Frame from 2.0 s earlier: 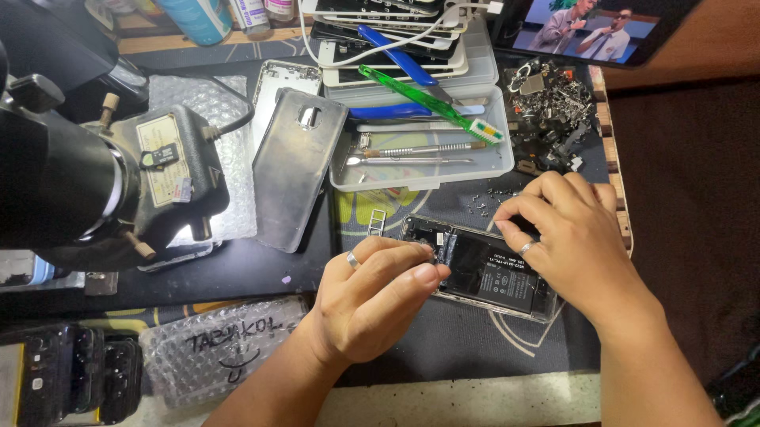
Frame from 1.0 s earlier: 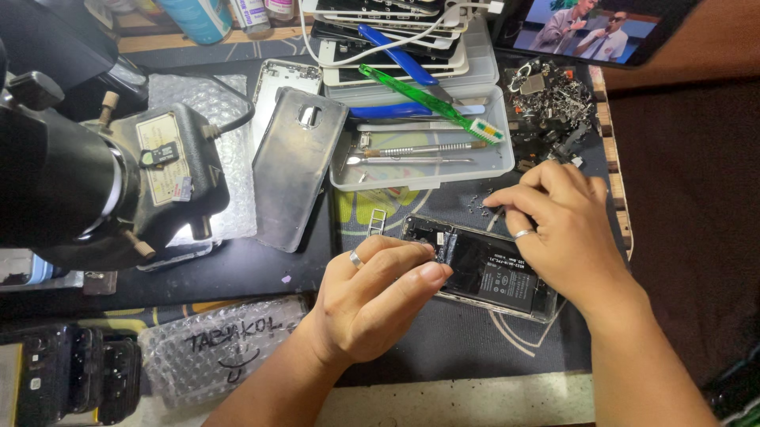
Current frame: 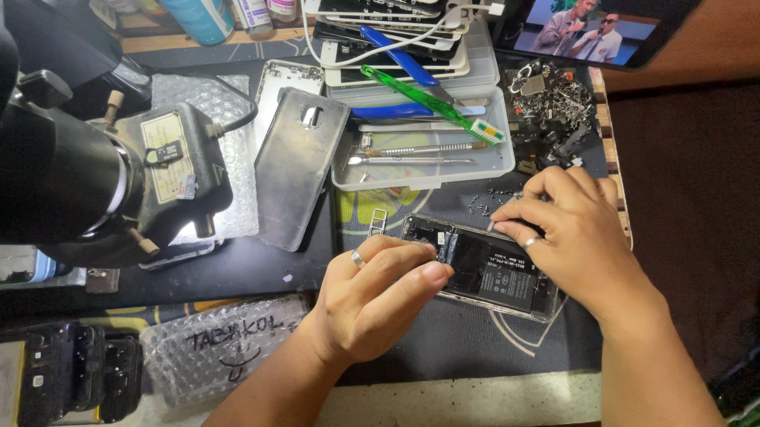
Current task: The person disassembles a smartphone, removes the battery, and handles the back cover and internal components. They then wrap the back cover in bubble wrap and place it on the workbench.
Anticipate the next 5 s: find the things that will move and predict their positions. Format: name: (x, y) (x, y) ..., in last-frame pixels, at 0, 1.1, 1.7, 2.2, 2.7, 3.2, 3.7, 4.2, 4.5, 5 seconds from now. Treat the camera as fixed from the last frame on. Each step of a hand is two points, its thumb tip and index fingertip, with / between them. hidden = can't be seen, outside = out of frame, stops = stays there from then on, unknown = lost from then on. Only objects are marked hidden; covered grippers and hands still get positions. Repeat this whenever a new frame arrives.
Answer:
slim metal precision screwdriver: (433, 257) (420, 270) (425, 270) (427, 274) (427, 270) (427, 270) (430, 270) (427, 272) (394, 265) (408, 261)
tiny phone screw: hidden hidden hidden hidden hidden hidden hidden (479, 212) (464, 243) (453, 250)
left hand: (438, 272)/(438, 260) (438, 273)/(409, 275) (443, 278)/(424, 278) (446, 280)/(433, 279) (439, 274)/(423, 270) (445, 274)/(429, 273) (445, 277)/(432, 273) (439, 278)/(422, 275) (425, 266)/(355, 252) (435, 262)/(388, 237)
right hand: (501, 233)/(499, 222) (496, 222)/(485, 213) (491, 223)/(482, 215) (476, 214)/(481, 211) (478, 216)/(481, 206) (475, 212)/(478, 207) (475, 218)/(478, 209) (489, 213)/(488, 210) (473, 243)/(472, 243) (463, 250)/(465, 249)

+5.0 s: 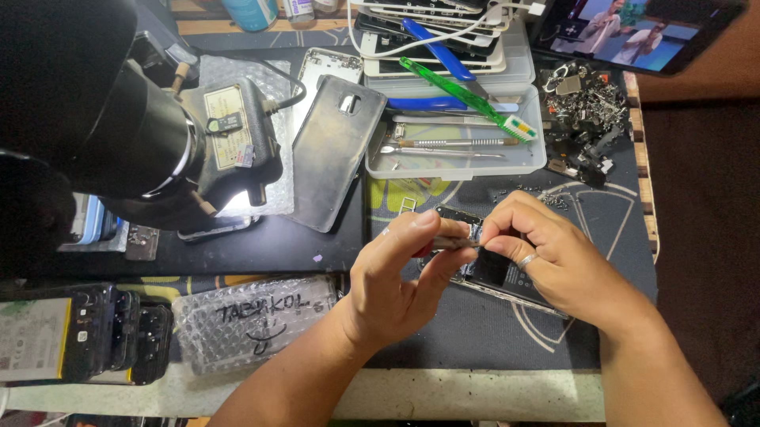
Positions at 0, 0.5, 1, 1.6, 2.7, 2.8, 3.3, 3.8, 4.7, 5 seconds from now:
slim metal precision screwdriver: (444, 243) (447, 236) (457, 242) hidden hidden hidden hidden (465, 232) hidden hidden
left hand: (467, 249)/(431, 216) (464, 246)/(427, 206) (470, 245)/(449, 215) (452, 232)/(467, 192) (453, 227)/(467, 189) (454, 227)/(471, 187) (447, 226)/(474, 190) (465, 231)/(485, 199) (452, 225)/(478, 194) (449, 229)/(474, 198)
right hand: (490, 245)/(491, 243) (487, 247)/(487, 243) (484, 242)/(478, 238) (467, 242)/(461, 213) (462, 259)/(460, 225) (463, 261)/(462, 228) (467, 269)/(469, 239) (477, 278)/(476, 243) (475, 279)/(479, 247) (476, 279)/(482, 253)

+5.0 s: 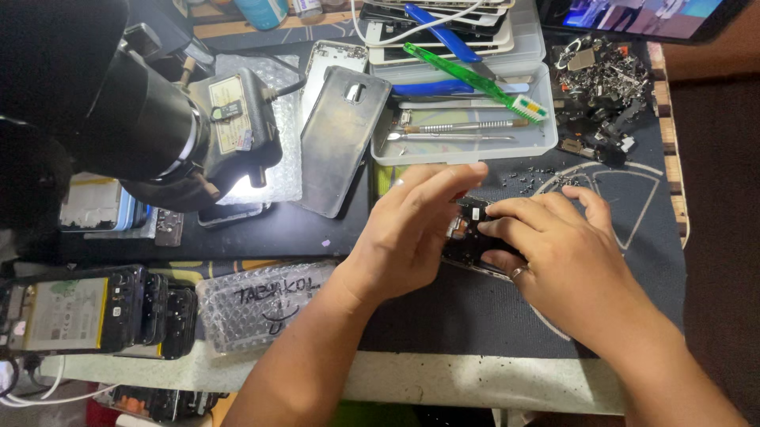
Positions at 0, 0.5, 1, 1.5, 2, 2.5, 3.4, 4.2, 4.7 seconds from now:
slim metal precision screwdriver: hidden (435, 196) (454, 223) (455, 219) (455, 216) (466, 223) (470, 223) stops
left hand: (452, 207)/(469, 172) (447, 199)/(438, 166) (463, 230)/(434, 196) (463, 227)/(442, 196) (463, 222)/(440, 191) (470, 226)/(452, 205) (474, 229)/(458, 204) (478, 230)/(461, 210) (476, 229)/(458, 211)
right hand: (487, 261)/(493, 234) (491, 259)/(490, 226) (494, 234)/(500, 226) (567, 179)/(558, 164) (619, 180)/(597, 174) (615, 187)/(591, 180) (642, 193)/(599, 183) (593, 205)/(554, 186) (581, 180)/(585, 171)

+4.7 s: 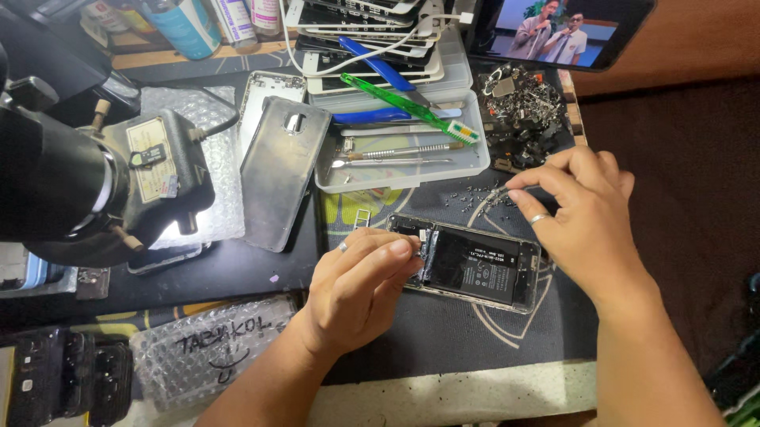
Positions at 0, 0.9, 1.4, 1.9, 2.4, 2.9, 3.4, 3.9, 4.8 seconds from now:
left hand: (418, 257)/(396, 246) (416, 261)/(406, 244) (413, 261)/(409, 244) (414, 262)/(413, 246) (414, 263)/(418, 249) (414, 264)/(418, 251) (414, 265)/(419, 252) (417, 264)/(423, 253) (422, 270)/(425, 255)
right hand: (512, 200)/(514, 191) (521, 218)/(488, 209) (530, 210)/(507, 206) (507, 213)/(505, 204) (497, 215)/(498, 203) (498, 216)/(503, 205) (514, 206)/(514, 201) (531, 205)/(525, 198) (484, 227)/(488, 212)

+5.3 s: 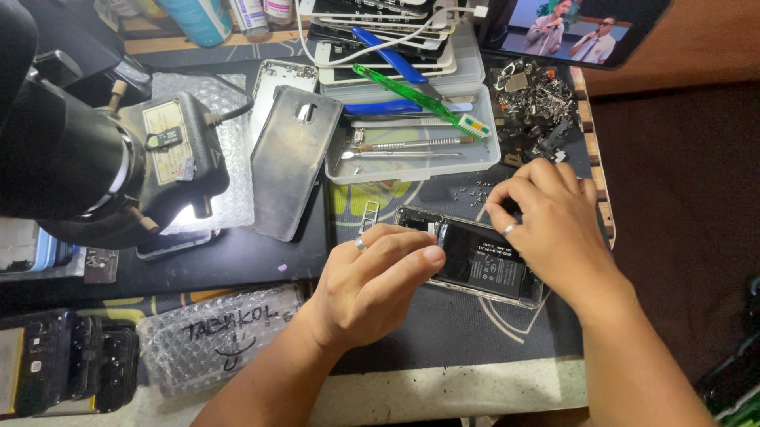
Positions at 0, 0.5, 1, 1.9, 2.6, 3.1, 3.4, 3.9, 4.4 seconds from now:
slim metal precision screwdriver: hidden hidden hidden hidden hidden (415, 268) (406, 248) (373, 265) (388, 249)
left hand: (425, 258)/(436, 244) (430, 263)/(435, 247) (432, 263)/(437, 247) (426, 266)/(430, 248) (427, 272)/(439, 258) (432, 276)/(447, 262) (411, 254)/(380, 236) (407, 270)/(322, 255) (411, 254)/(356, 235)
right hand: (488, 212)/(496, 205) (516, 208)/(511, 198) (507, 208)/(502, 200) (514, 204)/(499, 191) (476, 204)/(481, 199) (478, 206)/(486, 199) (477, 201)/(485, 199) (482, 221)/(481, 235) (502, 205)/(505, 201)

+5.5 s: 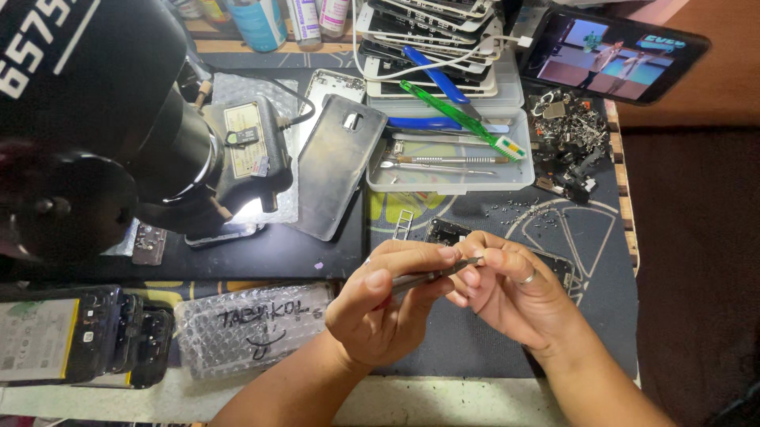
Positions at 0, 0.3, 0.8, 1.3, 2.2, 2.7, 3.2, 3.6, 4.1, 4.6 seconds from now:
slim metal precision screwdriver: (425, 278) (427, 277) (424, 275) (417, 267) (432, 234) hidden hidden hidden (458, 231) hidden
left hand: (441, 277)/(383, 263) (440, 278)/(385, 268) (439, 281)/(380, 264) (443, 272)/(378, 256) (441, 236)/(435, 201) (447, 239)/(460, 202) (458, 233)/(461, 199) (445, 237)/(478, 209) (452, 234)/(469, 205) (448, 241)/(477, 215)
right hand: (493, 251)/(475, 259) (494, 251)/(472, 259) (492, 253)/(472, 258) (490, 243)/(467, 253) (457, 287)/(457, 250) (462, 287)/(458, 250) (466, 288)/(456, 252) (462, 283)/(455, 247) stops

